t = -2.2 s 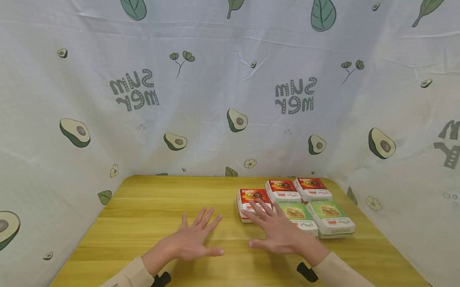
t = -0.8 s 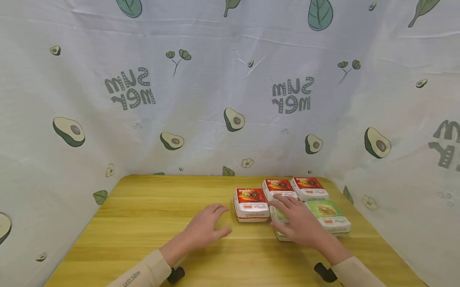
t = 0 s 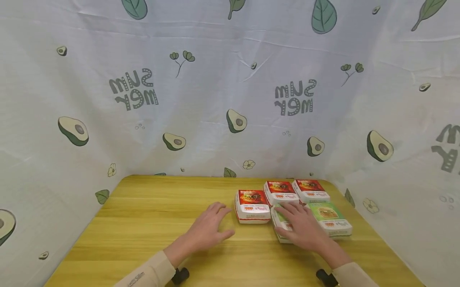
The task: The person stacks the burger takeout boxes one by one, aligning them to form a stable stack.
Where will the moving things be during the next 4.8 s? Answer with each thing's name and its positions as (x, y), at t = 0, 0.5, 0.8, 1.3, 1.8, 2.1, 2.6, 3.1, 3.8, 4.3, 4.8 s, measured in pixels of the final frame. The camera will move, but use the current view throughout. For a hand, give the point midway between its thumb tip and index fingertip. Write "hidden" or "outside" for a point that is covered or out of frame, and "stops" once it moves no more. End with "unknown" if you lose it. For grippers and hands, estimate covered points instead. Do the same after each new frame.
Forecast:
red and white burger box: (252, 206) (252, 206) (252, 206) (252, 206) (254, 206) (253, 206) (251, 206) (246, 208) (233, 208) (226, 208) (220, 208)
left hand: (243, 221) (252, 212) (256, 208) (259, 205) (263, 205) (263, 206) (261, 207) (255, 208) (242, 209) (234, 209) (229, 209)

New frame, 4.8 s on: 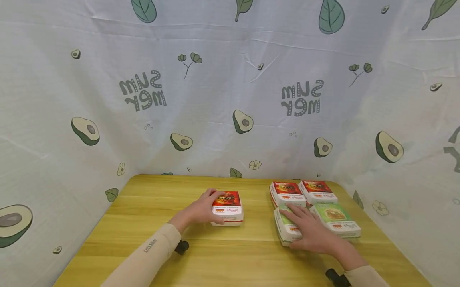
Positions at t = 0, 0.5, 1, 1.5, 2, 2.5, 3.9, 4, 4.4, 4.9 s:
green and white burger box: (295, 225) (293, 225) (284, 222) (269, 211) (258, 201) (249, 196) (234, 192) (234, 192) (231, 193) (230, 194)
right hand: (293, 230) (291, 230) (284, 225) (270, 215) (258, 206) (251, 201) (235, 195) stops

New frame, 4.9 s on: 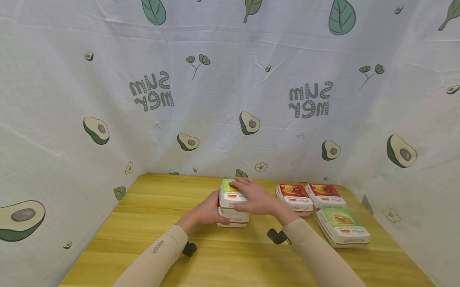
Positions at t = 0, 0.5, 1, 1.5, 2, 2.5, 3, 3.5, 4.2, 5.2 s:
left hand: (241, 209) (239, 208) (238, 207) (237, 206) (237, 206) (237, 206) (236, 204) (233, 202) (232, 195) (237, 196)

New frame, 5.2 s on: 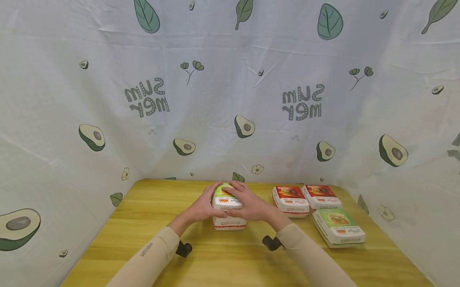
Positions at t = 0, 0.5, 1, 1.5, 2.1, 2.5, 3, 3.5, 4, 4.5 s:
right hand: (232, 202) (239, 200) (256, 202) (279, 204) (301, 210) (311, 214) (321, 218) (329, 221) (334, 227) (337, 233)

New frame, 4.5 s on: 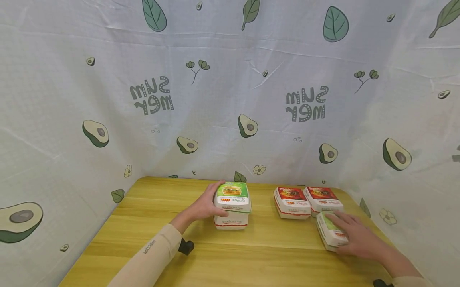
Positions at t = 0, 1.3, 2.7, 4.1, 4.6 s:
green and white burger box: (341, 230) (341, 231) (317, 211) (283, 198) (272, 191)
right hand: (339, 235) (339, 232) (318, 215) (287, 202) (275, 196)

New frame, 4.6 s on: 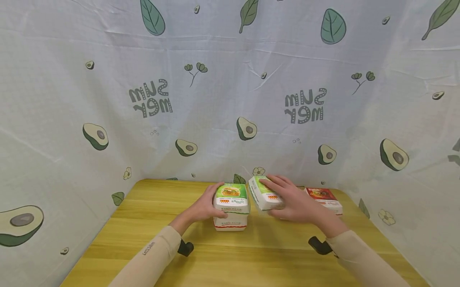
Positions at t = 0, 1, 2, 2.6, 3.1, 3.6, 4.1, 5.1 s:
green and white burger box: (269, 193) (250, 185) (238, 183) (235, 183) stops
right hand: (273, 198) (254, 189) (241, 187) (236, 187) stops

